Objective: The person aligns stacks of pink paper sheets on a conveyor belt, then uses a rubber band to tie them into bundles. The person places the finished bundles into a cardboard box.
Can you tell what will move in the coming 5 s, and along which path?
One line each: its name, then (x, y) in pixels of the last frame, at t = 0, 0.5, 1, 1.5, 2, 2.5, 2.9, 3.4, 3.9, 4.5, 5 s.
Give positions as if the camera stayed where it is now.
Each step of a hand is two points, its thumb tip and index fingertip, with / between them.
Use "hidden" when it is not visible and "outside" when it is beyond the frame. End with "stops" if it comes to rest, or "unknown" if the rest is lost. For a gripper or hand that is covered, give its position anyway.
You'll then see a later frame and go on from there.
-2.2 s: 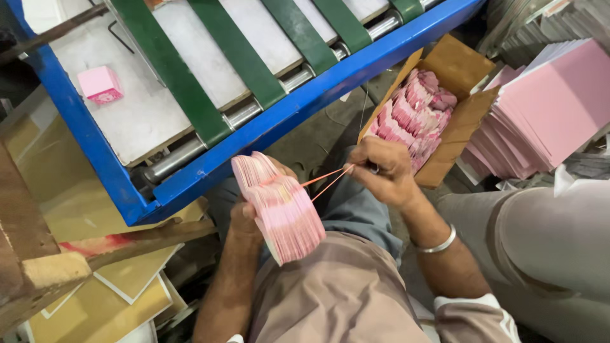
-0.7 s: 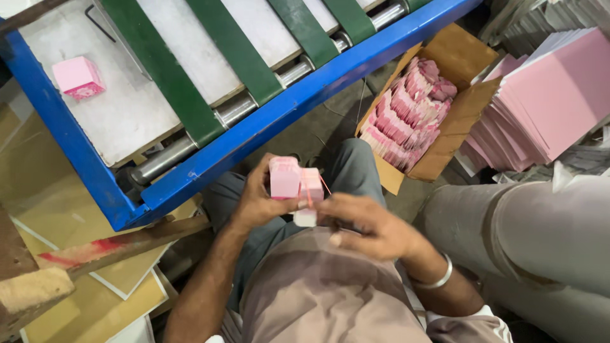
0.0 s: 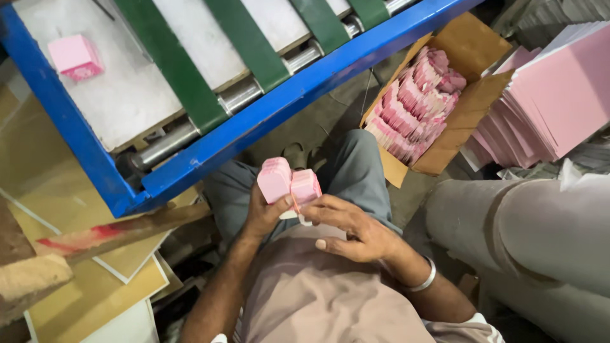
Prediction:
stack of pale pink die-cut sheets: (289, 185) (286, 177) (274, 169) (281, 185) (274, 223) (293, 249) (292, 249) (306, 249) (311, 230) (314, 224) (294, 221)
orange rubber band: (295, 205) (289, 190) (306, 209) (325, 193) (326, 215) (332, 228) (336, 236) (340, 201) (319, 224) (322, 240) (317, 231)
left hand: (290, 198)/(288, 174) (292, 188)/(283, 167) (263, 166)/(251, 148) (249, 183)/(266, 157) (239, 217)/(272, 185) (263, 239)/(301, 211) (259, 238)/(301, 213) (274, 244)/(313, 219) (317, 248)/(319, 213) (324, 247)/(316, 209) (302, 248)/(295, 206)
right hand: (324, 246)/(302, 212) (305, 234)/(286, 197) (332, 241)/(325, 225) (333, 214)/(343, 212) (354, 233)/(363, 227) (356, 226)/(351, 220) (371, 223)/(383, 220) (376, 187)/(356, 190) (350, 245)/(331, 232) (328, 302)/(311, 264) (320, 288)/(301, 253)

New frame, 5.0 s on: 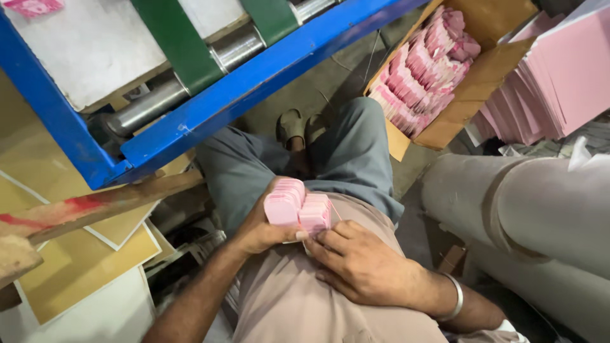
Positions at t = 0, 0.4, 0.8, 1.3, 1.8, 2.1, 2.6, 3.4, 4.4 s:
stack of pale pink die-cut sheets: (297, 207) (294, 211) (301, 189) (308, 151) (306, 143) (312, 152) (333, 171) (325, 150) outside
orange rubber band: (322, 222) (318, 222) (346, 188) (331, 193) (343, 181) (349, 175) (359, 166) hidden hidden
left hand: (303, 236)/(300, 191) (304, 228)/(295, 196) (313, 197)/(297, 170) (322, 152)/(297, 125) (303, 137)/(287, 112) (319, 157)/(298, 124) (345, 185)/(320, 142) (318, 144)/(310, 125) (202, 108)/(161, 26)
right hand: (320, 282)/(304, 244) (321, 275)/(307, 241) (338, 222)/(343, 214) (334, 216)/(338, 194) (345, 201)/(341, 183) (351, 184)/(366, 167) (362, 180)/(360, 179) (348, 184)/(346, 167) (314, 44)/outside

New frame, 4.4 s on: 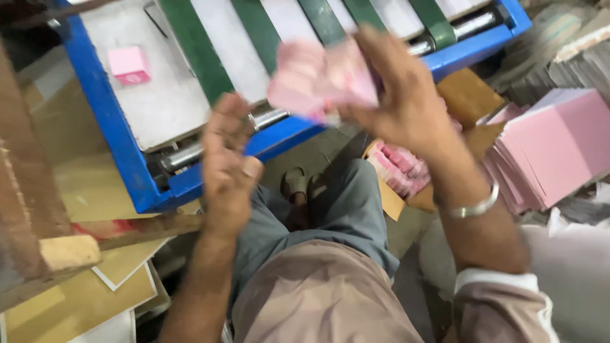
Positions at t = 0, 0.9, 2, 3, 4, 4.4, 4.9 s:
stack of pale pink die-cut sheets: (322, 79) (297, 57) (294, 58) (304, 65) outside (451, 3) (451, 3)
left hand: (261, 161)/(228, 102) (291, 103)/(255, 32) (303, 99)/(271, 58) (304, 104)/(283, 58) (308, 80)/(285, 43) (334, 88)/(310, 59) (338, 83)/(312, 48)
right hand: (340, 113)/(360, 37) (311, 87)/(324, 19) (306, 67)/(314, 43) (302, 96)/(313, 45) (439, 22)/(483, 4) (461, 56)/(523, 36) (479, 45)/(481, 36)

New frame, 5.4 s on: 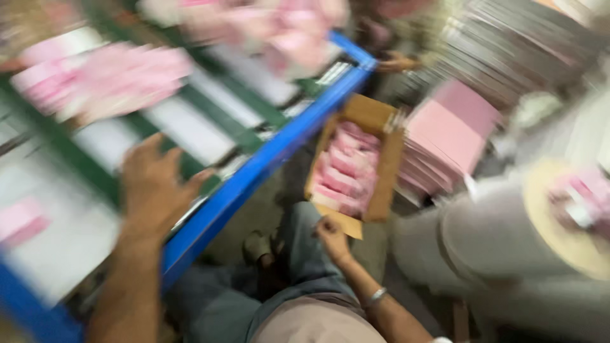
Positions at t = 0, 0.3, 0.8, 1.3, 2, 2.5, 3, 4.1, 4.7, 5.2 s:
left hand: (211, 174)/(178, 152) (220, 233)/(203, 210) (252, 280)/(242, 272) (262, 289)/(254, 286) (258, 283)/(253, 282) (275, 279)/(272, 278) (305, 289)/(308, 287) (276, 279)/(273, 274) (285, 278)/(283, 272) (274, 250)/(264, 194)
right hand: (314, 220)/(317, 226) (296, 291)/(303, 258) (307, 309)/(303, 292) (306, 296)/(307, 288) (308, 289)/(311, 286) (312, 277)/(317, 277) (313, 274)/(316, 273) (321, 270)/(325, 270) (326, 272)/(330, 271) (327, 269)/(330, 269)

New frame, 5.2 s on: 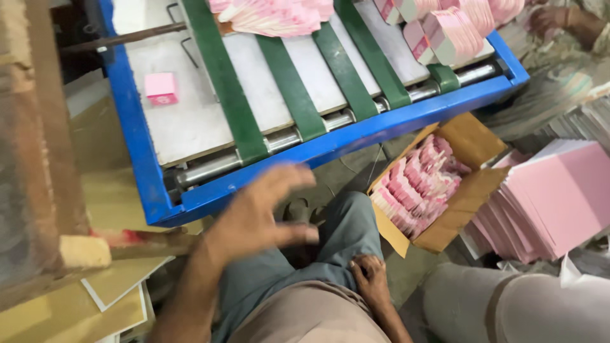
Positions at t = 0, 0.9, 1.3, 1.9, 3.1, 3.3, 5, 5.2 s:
stack of pink printed die-cut sheets: (276, 14) (286, 21) (287, 25) (287, 22) (288, 6) (284, 5) (293, 3) (282, 3)
left hand: (312, 235)/(308, 178) (293, 66)/(261, 1) (292, 62)/(269, 6) (291, 60)/(274, 7) (284, 21)/(274, 1) (284, 16)/(275, 1) (280, 7)/(269, 10) (275, 10)/(262, 9)
right hand: (352, 263)/(356, 263) (333, 10)/(347, 22) (329, 14)/(336, 11) (325, 16)/(323, 12) (290, 47)/(290, 25) (277, 59)/(276, 35) (275, 33)/(272, 22) (273, 25)/(272, 14)

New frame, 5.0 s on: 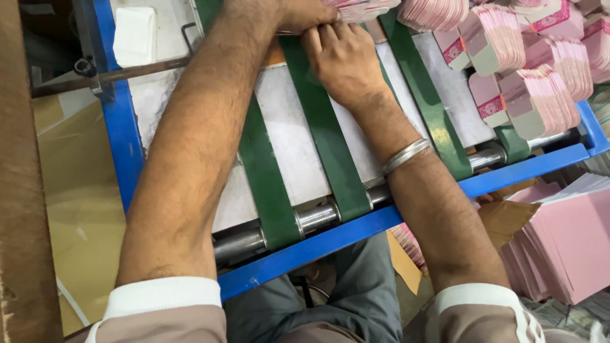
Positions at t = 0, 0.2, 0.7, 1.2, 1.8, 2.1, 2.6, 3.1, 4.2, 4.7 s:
stack of pink printed die-cut sheets: (348, 10) (336, 12) (323, 12) (341, 10) (349, 86) (329, 120) (332, 132) (319, 130) (313, 118) (317, 129)
right hand: (317, 46)/(315, 32) (317, 38)/(320, 25) (334, 24)/outside (409, 1)/(414, 2) (428, 85)/(406, 58) (358, 126)/(371, 79) (341, 161)/(357, 92) (328, 161)/(337, 114) (334, 160)/(351, 92) (336, 161)/(349, 101)

